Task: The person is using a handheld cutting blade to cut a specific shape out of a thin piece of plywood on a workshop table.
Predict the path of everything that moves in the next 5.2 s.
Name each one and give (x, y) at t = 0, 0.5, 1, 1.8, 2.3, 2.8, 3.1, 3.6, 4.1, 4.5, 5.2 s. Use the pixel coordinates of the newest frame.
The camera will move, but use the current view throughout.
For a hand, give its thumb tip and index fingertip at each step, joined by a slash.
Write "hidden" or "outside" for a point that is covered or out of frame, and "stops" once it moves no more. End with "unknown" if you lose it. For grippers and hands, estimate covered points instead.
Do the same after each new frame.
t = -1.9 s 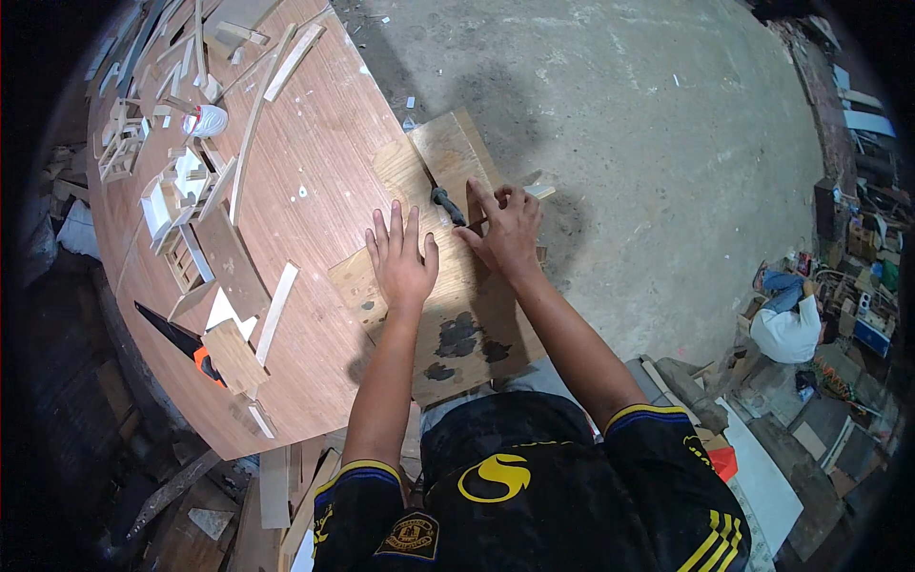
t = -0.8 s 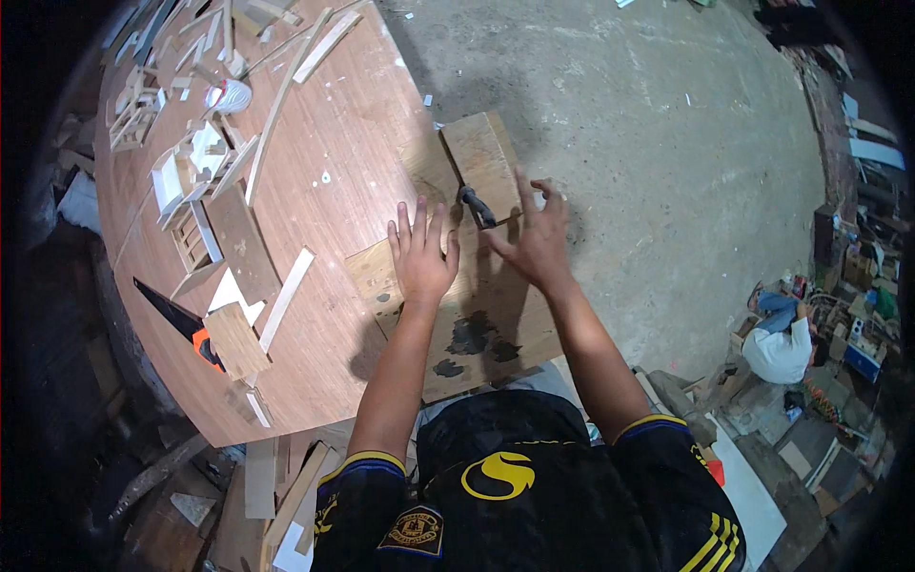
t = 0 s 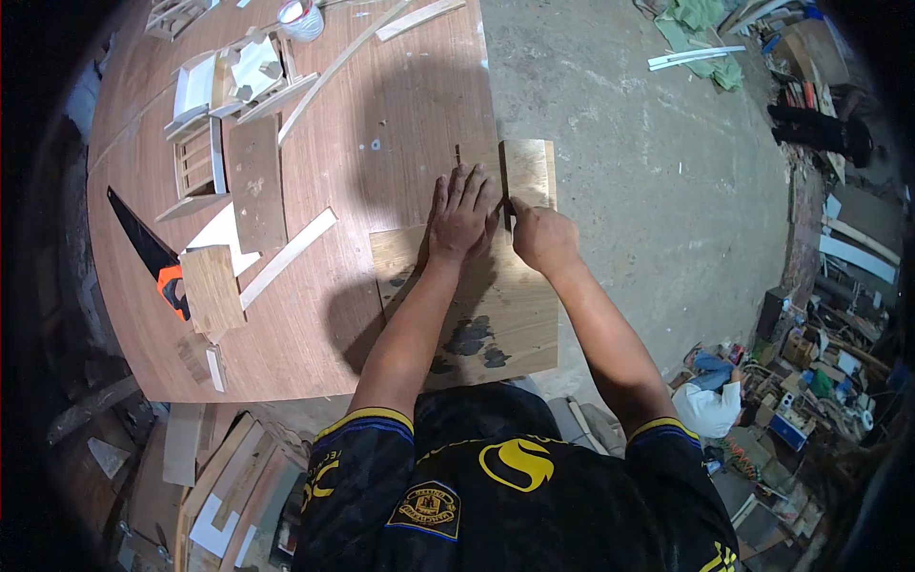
right hand: (525, 223)/(518, 211) (528, 224)/(515, 207) (523, 230)/(511, 221) (534, 225)/(528, 222) (533, 222)/(524, 213) (539, 226)/(527, 218) (536, 227)/(537, 229) (535, 222)/(527, 218) stops

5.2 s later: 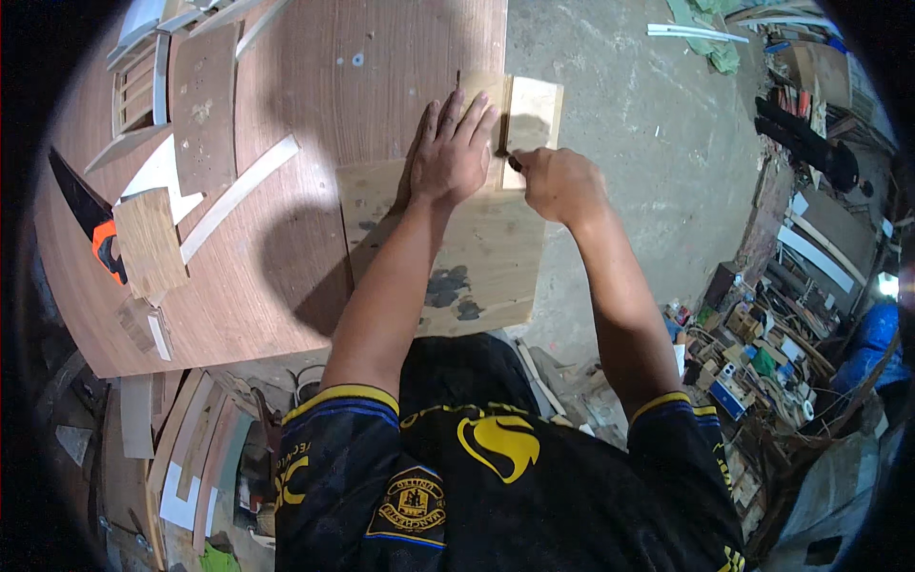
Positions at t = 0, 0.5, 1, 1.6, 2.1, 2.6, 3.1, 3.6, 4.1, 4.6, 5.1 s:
right hand: (533, 173)/(520, 165) (527, 168)/(515, 162) (529, 180)/(519, 175) (532, 179)/(523, 177) (535, 186)/(524, 179) (527, 188)/(520, 180) (525, 190)/(518, 187) (532, 187)/(521, 178) (523, 191)/(516, 181) (523, 188)/(523, 186) (529, 190)/(526, 185)

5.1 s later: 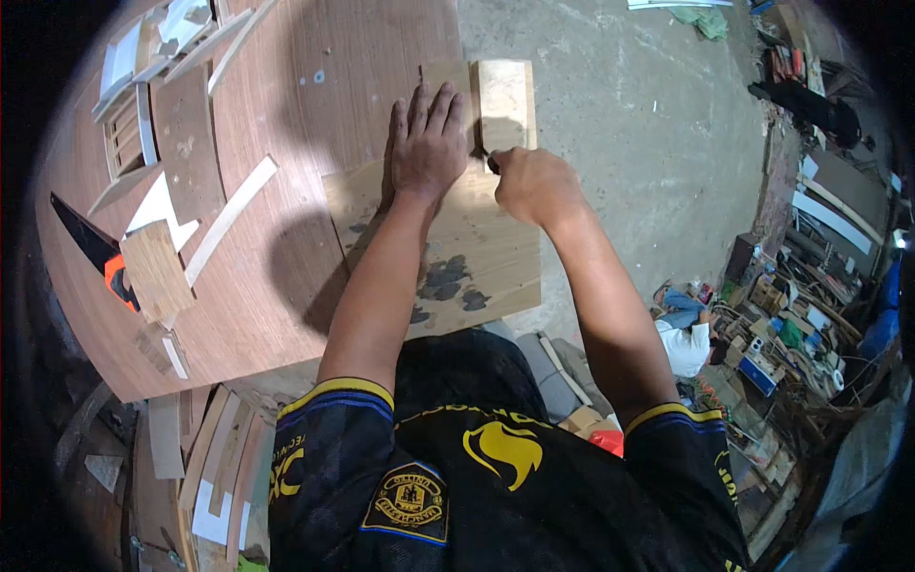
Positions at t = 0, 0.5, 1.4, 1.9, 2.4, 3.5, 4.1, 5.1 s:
right hand: (507, 177)/(506, 173) (505, 171)/(503, 170) (507, 176)/(497, 169) (512, 175)/(502, 170) (512, 182)/(501, 174) (514, 186)/(507, 182) (515, 188)/(508, 181) (504, 200)/(499, 192)

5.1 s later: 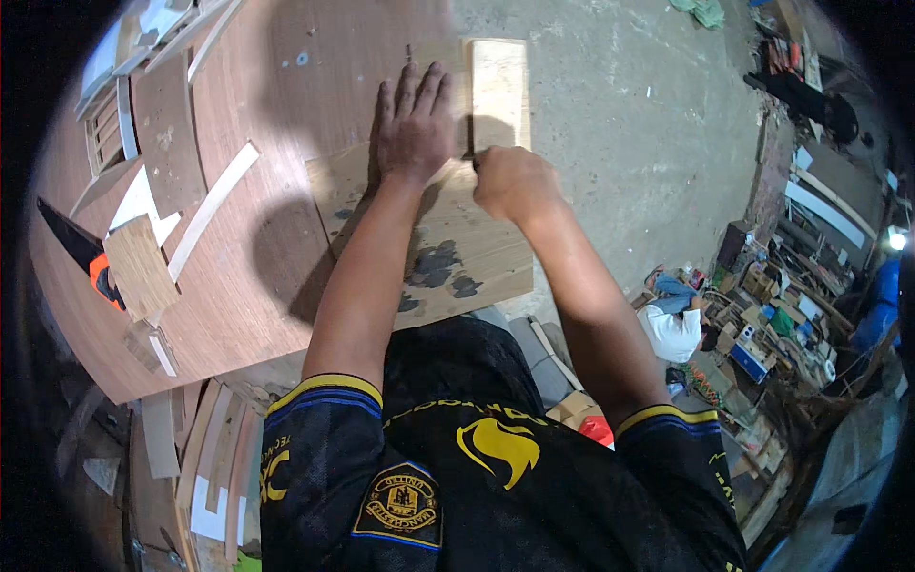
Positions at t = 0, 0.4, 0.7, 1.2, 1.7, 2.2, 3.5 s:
black-handled saw blade: (478, 163) (489, 191) (501, 225) (472, 234) (491, 219) (502, 197) (521, 145)
stained notched plywood sheet: (432, 203) (432, 203) (432, 203) (433, 213) (431, 213) (428, 221) (425, 223)
left hand: (445, 111)/(445, 74) (438, 108)/(437, 73) (442, 116)/(445, 85) (424, 123)/(432, 98) (422, 138)/(422, 109) (417, 161)/(421, 132) (423, 157)/(420, 132)
right hand: (494, 181)/(487, 174) (511, 218)/(501, 202) (517, 254)/(520, 247) (482, 268)/(483, 256) (508, 252)/(502, 242) (521, 205)/(516, 195) (506, 118)/(501, 140)

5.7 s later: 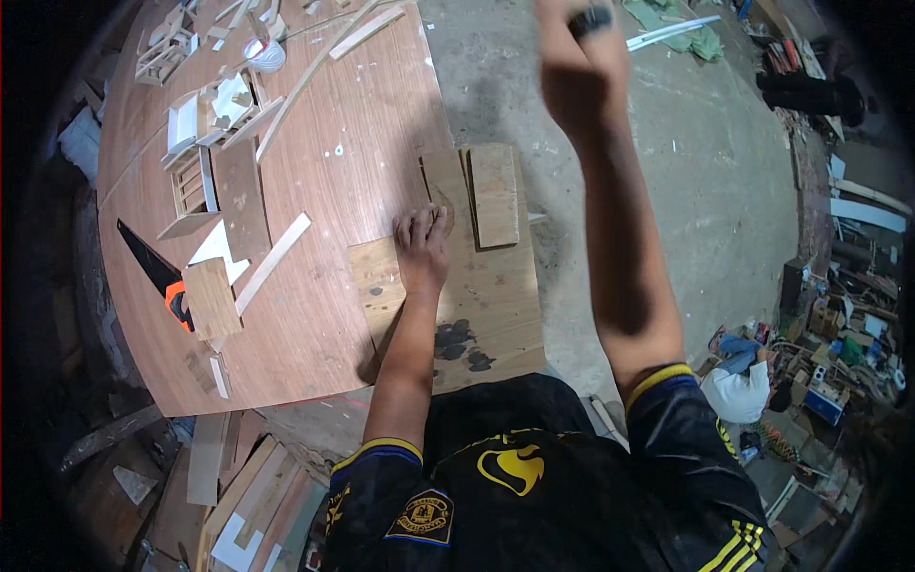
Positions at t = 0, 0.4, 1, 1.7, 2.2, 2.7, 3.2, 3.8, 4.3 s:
black-handled saw blade: (589, 23) (540, 213) (613, 232) (519, 148) (440, 64) (567, 295) (601, 276) (664, 232) (594, 187)
stained notched plywood sheet: (455, 283) (455, 283) (456, 283) (421, 262) (417, 256) (422, 250) (464, 254) (500, 250) (505, 254)
small rectangular wooden plank: (495, 196) (500, 185) (607, 185) (463, 121) (387, 92) stops
left hand: (436, 237)/(442, 210) (440, 234)/(445, 206) (424, 238)/(426, 214) (369, 295)/(324, 282) (375, 316)/(318, 298) (377, 308)/(322, 292) (387, 294)/(362, 273) (457, 212)/(452, 178) (462, 204)/(458, 174)
right hand: (527, 11)/(536, 19) (479, 214)/(521, 187) (591, 206)/(609, 206) (468, 161)/(489, 137) (412, 87)/(439, 58) (535, 296)/(555, 287) (575, 267)/(584, 281) (662, 220)/(670, 220) (614, 222)/(607, 198)

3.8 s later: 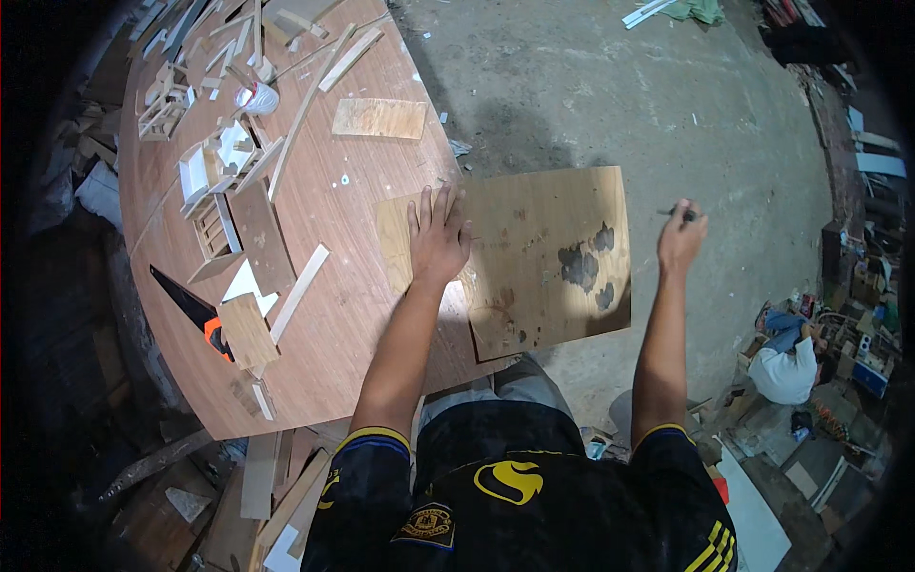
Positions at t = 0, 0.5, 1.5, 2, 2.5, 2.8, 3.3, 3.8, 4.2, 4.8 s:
black-handled saw blade: (685, 214) (596, 182) (514, 214) (509, 242) (519, 300) (521, 326) (523, 339) (526, 333) (523, 324) (518, 316)
left hand: (469, 226)/(459, 193) (473, 218)/(464, 188) (475, 218)/(469, 186) (475, 217)/(469, 186) (475, 216)/(469, 186) (476, 218)/(478, 191) (479, 221)/(476, 195) stops
right hand: (681, 202)/(689, 201) (621, 216)/(613, 190) (531, 251)/(523, 209) (524, 289)/(522, 239) (528, 341)/(529, 295) (531, 365)/(531, 323) (538, 378)/(534, 338) (540, 370)/(535, 331) (536, 361)/(531, 322) (530, 351)/(527, 311)

